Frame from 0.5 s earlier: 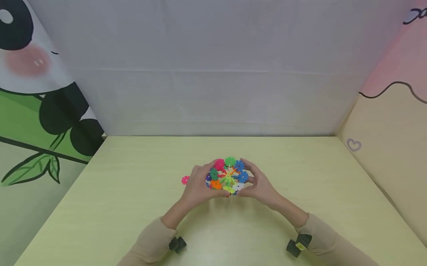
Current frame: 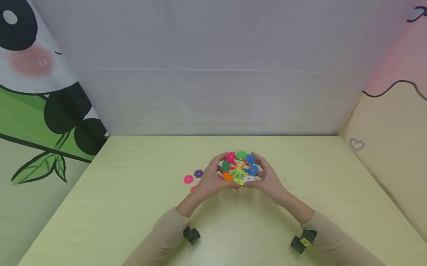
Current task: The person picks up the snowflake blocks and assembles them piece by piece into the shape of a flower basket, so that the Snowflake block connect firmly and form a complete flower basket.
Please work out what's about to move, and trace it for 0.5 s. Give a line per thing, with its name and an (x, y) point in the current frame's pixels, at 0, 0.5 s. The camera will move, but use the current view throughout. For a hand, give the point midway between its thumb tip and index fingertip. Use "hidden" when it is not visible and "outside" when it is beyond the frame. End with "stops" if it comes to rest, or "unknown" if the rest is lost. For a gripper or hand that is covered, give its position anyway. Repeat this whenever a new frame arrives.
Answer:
multicolored snowflake block basket: (240, 169) (263, 164)
blue snowflake block: (250, 159) (273, 155)
left hand: (228, 167) (250, 161)
right hand: (242, 167) (265, 160)

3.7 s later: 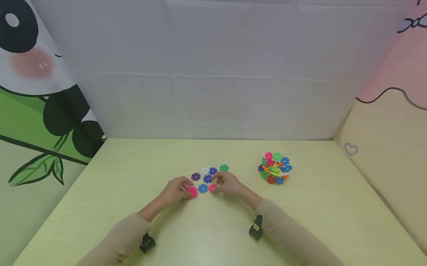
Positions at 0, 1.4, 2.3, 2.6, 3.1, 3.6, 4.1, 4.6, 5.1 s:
pink snowflake block: (192, 192) (216, 186) (216, 186) (218, 187) (219, 189) (205, 197) (203, 199) (206, 200) (211, 193)
pink snowflake block: (213, 188) (223, 179) (221, 181) (222, 182) (221, 184) (209, 188) (206, 190) (209, 191) (214, 185)
left hand: (187, 191) (209, 185) (210, 185) (211, 185) (211, 186) (199, 195) (196, 198) (199, 198) (204, 192)
right hand: (206, 186) (217, 177) (217, 178) (217, 180) (217, 182) (222, 165) (218, 167) (220, 170) (224, 172)

